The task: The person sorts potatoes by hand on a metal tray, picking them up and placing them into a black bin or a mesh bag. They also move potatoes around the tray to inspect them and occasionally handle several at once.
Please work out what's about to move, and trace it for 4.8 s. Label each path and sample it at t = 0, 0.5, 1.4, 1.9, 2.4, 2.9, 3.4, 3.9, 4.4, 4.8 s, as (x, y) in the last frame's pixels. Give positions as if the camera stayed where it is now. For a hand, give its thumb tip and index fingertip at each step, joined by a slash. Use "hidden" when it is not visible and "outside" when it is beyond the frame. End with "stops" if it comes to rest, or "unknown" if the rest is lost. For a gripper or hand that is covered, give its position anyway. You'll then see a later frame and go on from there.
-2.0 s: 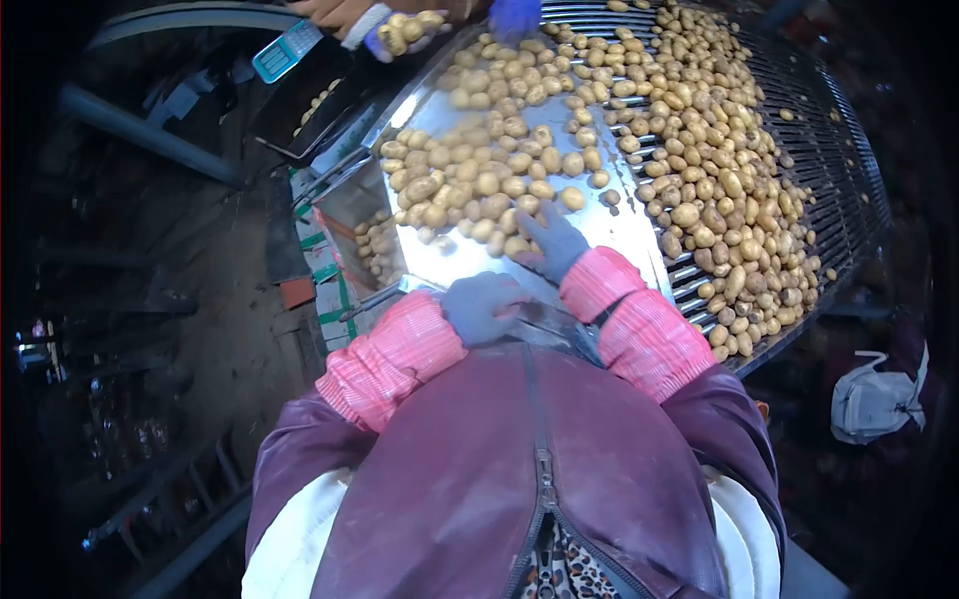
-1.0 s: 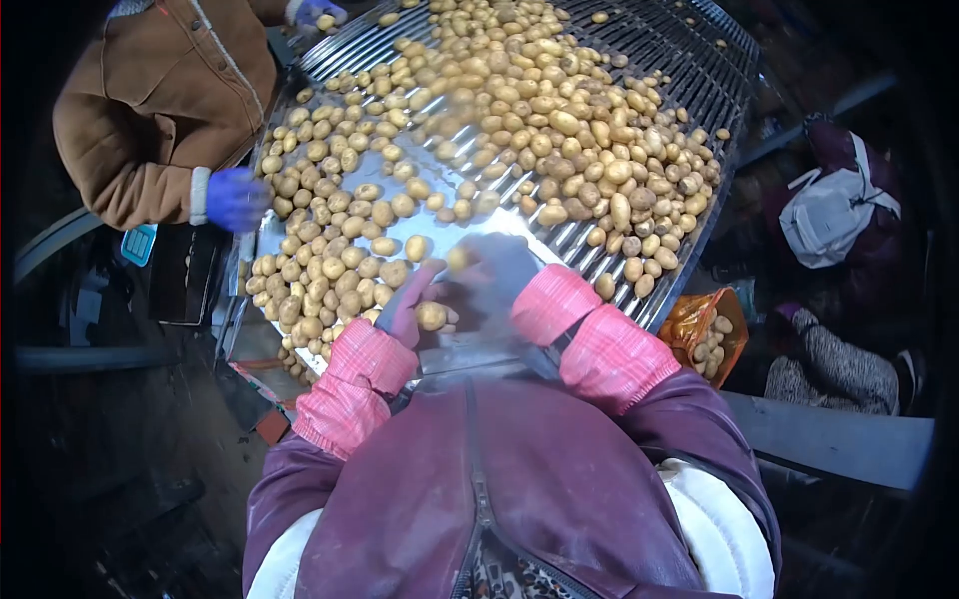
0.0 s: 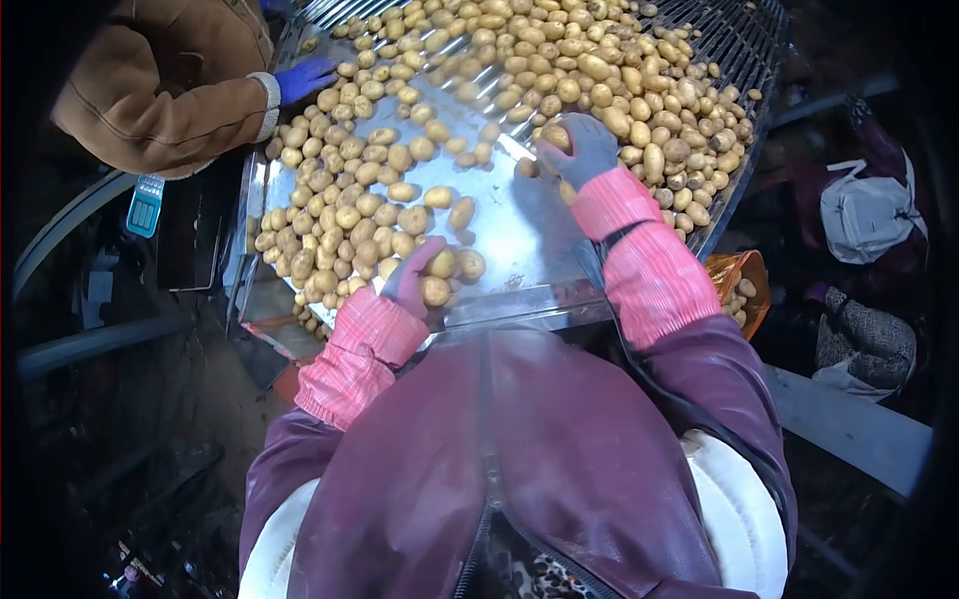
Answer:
handful of yellow potatoes: (441, 277) (442, 288) (422, 299) (454, 290) (462, 269) (468, 274) (481, 264) (469, 265) (454, 281) (457, 278)
brownish potato: (554, 139) (474, 262) hidden hidden hidden hidden hidden hidden hidden hidden
small yellow potatoes: hidden hidden (515, 224) (622, 335) hidden hidden hidden hidden hidden hidden
left hand: (439, 241)/(452, 251) (444, 254)/(458, 259) (414, 264)/(433, 262) (460, 256)/(473, 267) (461, 229)/(480, 242) (468, 238)/(488, 246) (486, 227)/(500, 238) (466, 228)/(488, 240) (451, 243)/(470, 256) (456, 236)/(476, 250)
right hand: (537, 149)/(554, 135) (464, 284)/(465, 255) (503, 231)/(503, 215) (626, 326)/(624, 318) (663, 202)/(685, 183) (643, 197)/(662, 167) (652, 187)/(676, 161) (579, 213)/(582, 191) (632, 186)/(646, 175) (662, 311)/(644, 316)

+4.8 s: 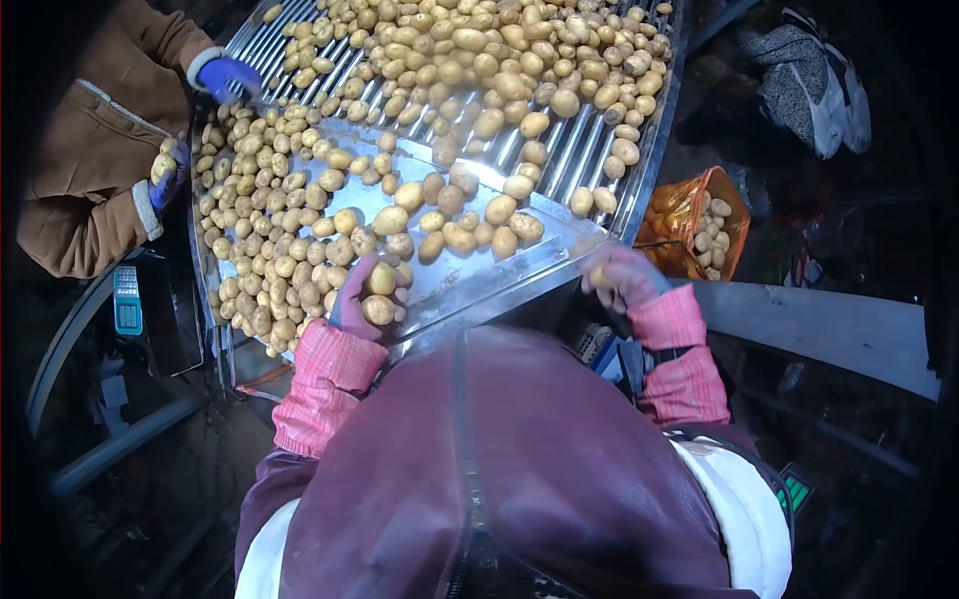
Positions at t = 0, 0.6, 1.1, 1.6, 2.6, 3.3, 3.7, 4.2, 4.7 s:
handful of yellow potatoes: (382, 295) (370, 313) (363, 322) (368, 319) (356, 333) (352, 346) (373, 365) (351, 333) (437, 321)
blemished yellow potato: (526, 228) (475, 220) (585, 273) hidden hidden hidden hidden hidden hidden
left hand: (366, 257)/(394, 262) (358, 290)/(375, 280) (347, 292)/(376, 292) (353, 286)/(382, 291) (316, 294)/(357, 284) (313, 311)/(347, 297) (330, 342)/(366, 329) (310, 305)/(349, 296) (415, 280)/(467, 290)
right hand: (603, 265)/(589, 274) (472, 230)/(466, 212) (579, 264)/(571, 260) (537, 245)/(545, 234) (386, 247)/(382, 223) (426, 200)/(408, 177) (363, 255)/(345, 245) (386, 252)/(379, 231) (507, 284)/(477, 269)

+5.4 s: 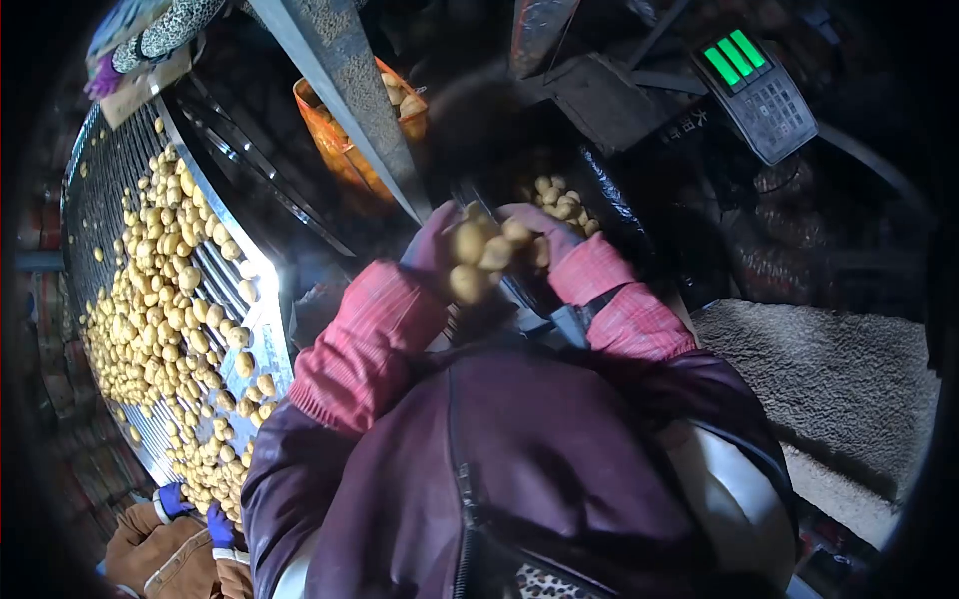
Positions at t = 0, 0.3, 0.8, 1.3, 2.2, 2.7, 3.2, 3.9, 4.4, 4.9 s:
handful of yellow potatoes: (482, 255) (545, 207) hidden hidden hidden hidden hidden hidden hidden hidden
handful of yellow potatoes: hidden hidden hidden hidden hidden (256, 466) (254, 470) (287, 503) (293, 502) (294, 496)
round brown potato: hidden hidden hidden hidden hidden hidden hidden (191, 408) (205, 393) hidden
left hand: (449, 211)/(485, 215) (482, 185)/(517, 199) (278, 402)/(274, 387) (302, 474)/(291, 468) (254, 472)/(254, 456) (232, 461)/(234, 443) (231, 468)/(233, 442) (268, 506)/(265, 480) (276, 506)/(269, 480) (274, 499)/(272, 470)
right hand: (515, 227)/(497, 211) (544, 243)/(542, 215) (297, 294)/(283, 284) (247, 372)/(236, 361) (205, 370)/(191, 374) (197, 311)/(191, 304) (193, 364)/(185, 351) (193, 410)/(182, 399) (198, 395)/(193, 386) (326, 334)/(327, 326)

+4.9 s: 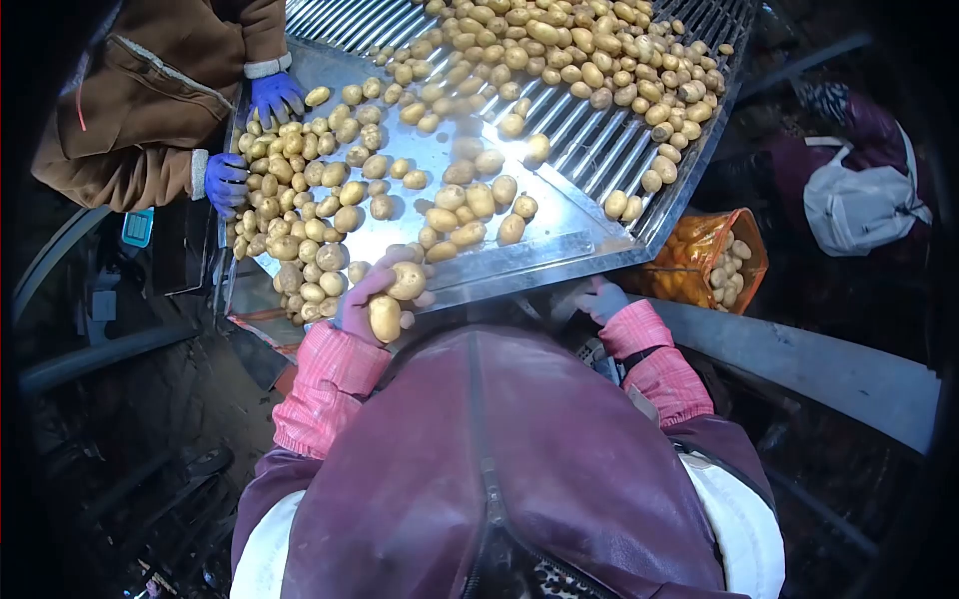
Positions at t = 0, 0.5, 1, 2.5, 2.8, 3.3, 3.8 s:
handful of yellow potatoes: (396, 299) (392, 313) (386, 311) (323, 355) (323, 362) (344, 359) (341, 340)
left hand: (386, 272)/(413, 251) (382, 280)/(410, 266) (365, 269)/(404, 261) (284, 329)/(323, 313) (283, 336)/(323, 317) (312, 331)/(347, 317) (313, 308)/(353, 302)
right hand: (571, 299)/(569, 290) (475, 208)/(462, 188) (428, 257)/(411, 208) (374, 274)/(340, 252) (375, 273)/(347, 264) (497, 217)/(484, 161) (417, 230)/(400, 204)

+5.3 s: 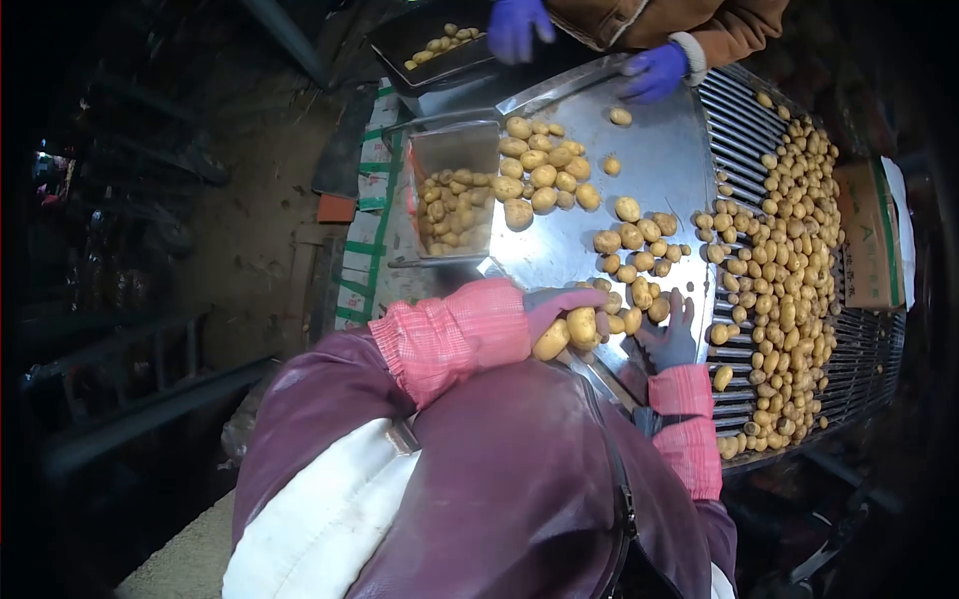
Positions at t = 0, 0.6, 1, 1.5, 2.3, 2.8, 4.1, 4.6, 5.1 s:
handful of yellow potatoes: (571, 331) (596, 316) (614, 315) (618, 312) (621, 302) (613, 303) (600, 332) (606, 333) (608, 321)
left hand: (600, 286)/(610, 324) (622, 279)/(624, 312) (639, 276)/(644, 306) (640, 273)/(642, 305) (639, 279)/(640, 297) (634, 267)/(630, 298) (631, 292)/(625, 326) (629, 293)/(627, 331) (625, 292)/(624, 315)
right hand: (641, 337)/(677, 290) (675, 305)/(698, 276) (743, 283)/(772, 274) (709, 274)/(732, 252) (753, 235)/(762, 224) (727, 274)/(736, 262) (727, 440)/(743, 437) (765, 402)/(779, 405) (790, 338)/(807, 347)

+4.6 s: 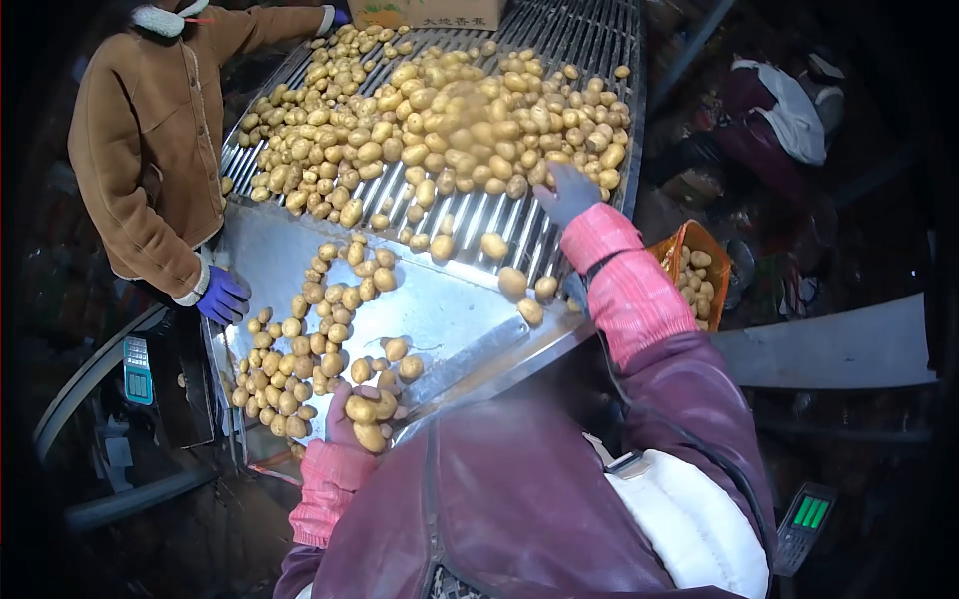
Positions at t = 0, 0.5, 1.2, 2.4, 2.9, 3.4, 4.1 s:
handful of yellow potatoes: (369, 416) (363, 408) (357, 416) (357, 420) (357, 428) (370, 433) (350, 430)
left hand: (341, 384)/(372, 395) (343, 384)/(366, 386) (328, 386)/(357, 390) (323, 389)/(352, 395) (326, 396)/(355, 391) (343, 406)/(378, 391) (315, 409)/(343, 382)
right hand: (535, 189)/(550, 164) (476, 138)/(503, 106) (399, 261)/(403, 215) (544, 204)/(553, 167) (530, 226)/(527, 194) (420, 347)/(400, 339) (430, 366)/(414, 351)

